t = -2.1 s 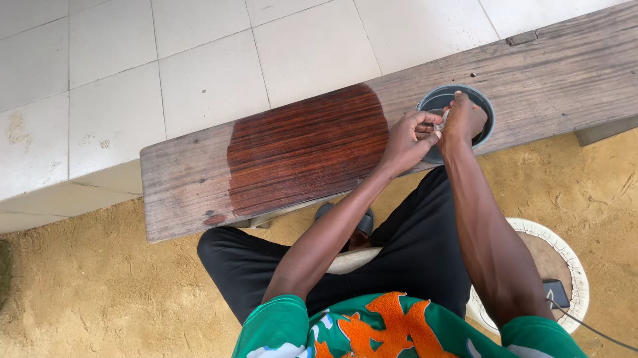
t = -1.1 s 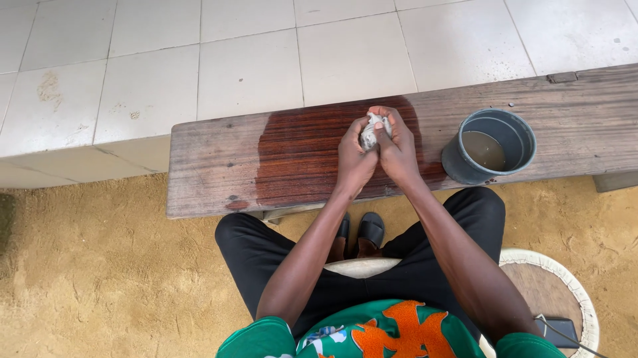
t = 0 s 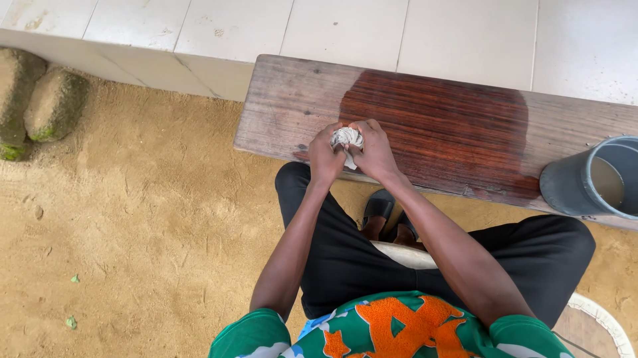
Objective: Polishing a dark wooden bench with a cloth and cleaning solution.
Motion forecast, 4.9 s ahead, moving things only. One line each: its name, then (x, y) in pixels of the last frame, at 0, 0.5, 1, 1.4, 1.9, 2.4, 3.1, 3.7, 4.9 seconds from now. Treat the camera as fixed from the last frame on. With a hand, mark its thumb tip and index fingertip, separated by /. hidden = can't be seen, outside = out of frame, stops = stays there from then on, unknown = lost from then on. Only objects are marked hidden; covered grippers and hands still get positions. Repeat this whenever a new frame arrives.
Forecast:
small white cloth: (348, 142) (329, 146) (329, 142) (332, 144) (331, 129) (334, 143) (342, 166) (352, 175) (318, 161)
left hand: (340, 144)/(339, 123) (328, 156)/(326, 143) (326, 160)/(325, 140) (327, 156)/(327, 138) (328, 127)/(329, 117) (330, 147)/(328, 135) (341, 178)/(335, 165) (356, 182)/(353, 178) (319, 167)/(316, 157)
right hand: (349, 146)/(352, 126) (339, 157)/(338, 146) (333, 162)/(330, 137) (340, 155)/(333, 137) (339, 133)/(333, 119) (340, 143)/(330, 126) (346, 168)/(333, 157) (359, 179)/(348, 170) (329, 168)/(314, 152)

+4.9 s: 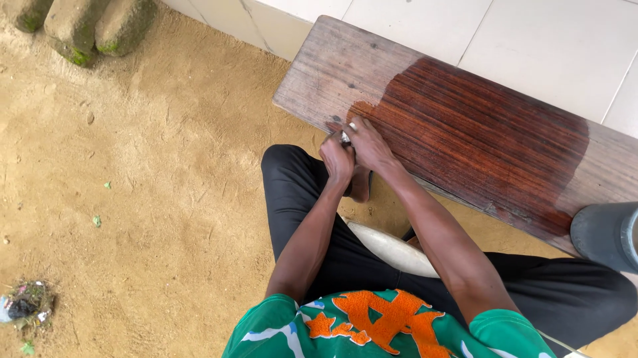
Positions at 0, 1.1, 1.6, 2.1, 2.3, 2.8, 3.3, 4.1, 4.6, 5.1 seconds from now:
small white cloth: (347, 135) (357, 145) (371, 151) (364, 138) (361, 126) (351, 107) (349, 108) (360, 146) (353, 139) (350, 107)
left hand: (346, 142)/(345, 131) (357, 158)/(355, 140) (365, 160)/(364, 148) (363, 152)/(358, 135) (358, 140)/(355, 126) (345, 113)/(347, 101) (346, 108)/(348, 97) (355, 158)/(354, 142) (350, 145)/(350, 133) (347, 108)/(349, 96)
right hand: (356, 145)/(345, 125) (361, 146)/(356, 136) (379, 155)/(371, 138) (374, 148)/(365, 129) (369, 132)/(365, 119) (361, 114)/(355, 97) (357, 109)/(354, 96) (367, 145)/(359, 130) (360, 140)/(358, 129) (357, 114)/(355, 101)

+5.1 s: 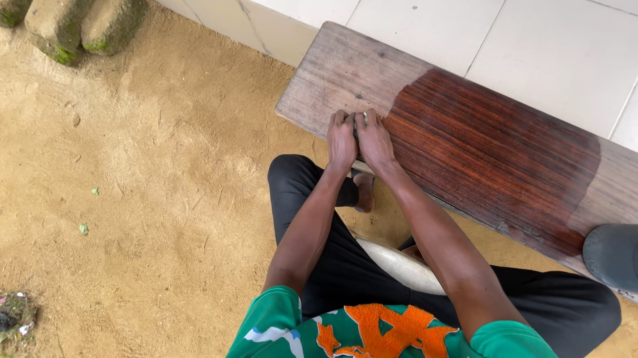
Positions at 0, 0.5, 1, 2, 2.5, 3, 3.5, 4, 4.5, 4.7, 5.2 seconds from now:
small white cloth: (357, 123) (362, 109) (364, 117) (354, 138) (337, 131) (324, 132) (325, 145) (346, 158) (371, 169) (381, 172) (395, 181)
left hand: (354, 125)/(356, 112) (355, 112)/(354, 103) (357, 133)/(355, 109) (350, 158)/(341, 135) (335, 148)/(328, 127) (322, 143)/(315, 131) (330, 149)/(326, 152) (354, 163)/(346, 159) (379, 173)/(373, 170) (388, 175)/(386, 176) (406, 188)/(405, 186)
right hand: (363, 131)/(361, 117) (363, 121)/(360, 101) (367, 136)/(365, 111) (368, 150)/(349, 134) (345, 139)/(331, 126) (332, 140)/(317, 129) (327, 141)/(329, 133) (355, 163)/(345, 157) (382, 181)/(372, 172) (394, 184)/(381, 175) (410, 190)/(395, 179)

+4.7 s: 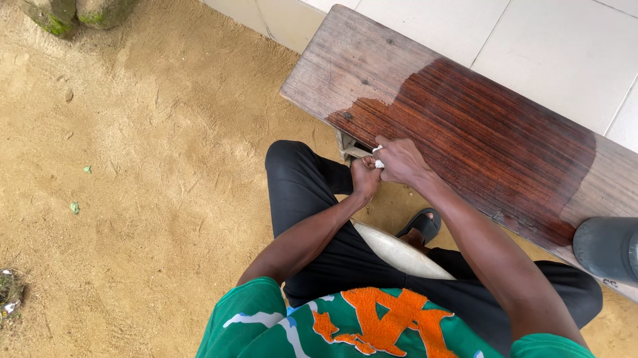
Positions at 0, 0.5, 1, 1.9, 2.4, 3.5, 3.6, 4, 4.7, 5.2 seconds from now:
small white cloth: (378, 160) (391, 169) (394, 157) (375, 133) (370, 117) (369, 109) (369, 108) (368, 109) (371, 114) (372, 120)
left hand: (384, 164)/(383, 164) (402, 177)/(401, 175) (393, 165)/(389, 162) (371, 142)/(370, 126) (364, 131)/(363, 119) (364, 127)/(362, 109) (363, 125)/(360, 107) (361, 122)/(362, 106) (365, 133)/(363, 118) (366, 138)/(366, 127)
right hand: (391, 171)/(379, 162) (406, 178)/(392, 166) (403, 167)/(390, 154) (381, 144)/(372, 126) (375, 132)/(367, 111) (373, 124)/(363, 102) (369, 124)/(362, 102) (373, 125)/(365, 102) (378, 135)/(370, 116) (377, 140)/(370, 121)

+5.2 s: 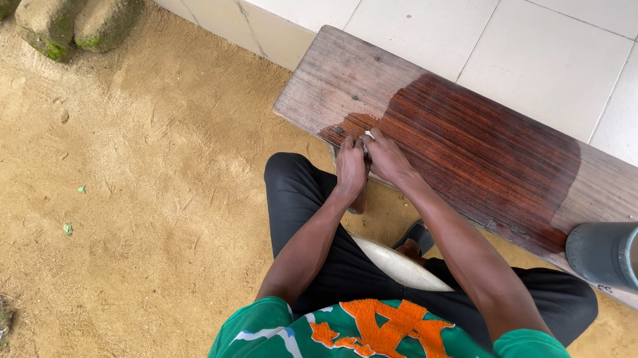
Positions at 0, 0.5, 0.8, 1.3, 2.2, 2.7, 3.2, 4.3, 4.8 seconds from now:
small white cloth: (367, 140) (364, 139) (363, 124) (362, 120) (362, 150) (357, 146) (345, 130) (351, 126) (362, 142)
left hand: (362, 158)/(361, 146) (359, 150)/(359, 138) (359, 134)/(358, 120) (359, 129)/(359, 110) (363, 156)/(357, 150) (357, 151)/(351, 147) (342, 136)/(340, 130) (348, 135)/(347, 127) (359, 145)/(358, 143)
right hand: (372, 159)/(365, 141) (371, 153)/(363, 134) (369, 136)/(362, 118) (373, 135)/(368, 102) (371, 157)/(362, 143) (363, 155)/(355, 138) (352, 133)/(345, 123) (358, 132)/(351, 122) (372, 148)/(370, 142)

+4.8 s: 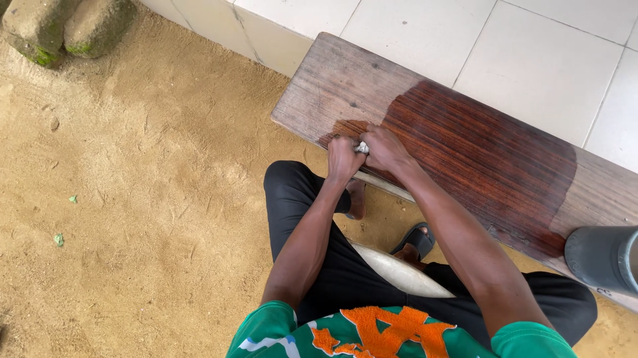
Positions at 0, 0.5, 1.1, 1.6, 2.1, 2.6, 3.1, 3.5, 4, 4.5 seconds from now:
small white cloth: (362, 147) (368, 151) (369, 143) (371, 129) (369, 128) (371, 142) (377, 155) (379, 144) (381, 126) (383, 121)
left hand: (359, 150)/(358, 148) (362, 158)/(365, 147) (361, 150)/(364, 140) (364, 142)/(365, 126) (365, 138)/(365, 125) (365, 155)/(370, 133) (368, 162)/(376, 150) (373, 156)/(379, 134) (374, 132)/(377, 118) (374, 126)/(378, 112)
right hand: (371, 154)/(369, 147) (381, 159)/(370, 146) (381, 150)/(369, 136) (379, 137)/(369, 123) (378, 139)/(371, 124) (386, 148)/(379, 135) (392, 165)/(386, 152) (394, 154)/(388, 141) (385, 136)/(386, 119) (389, 129)/(385, 117)

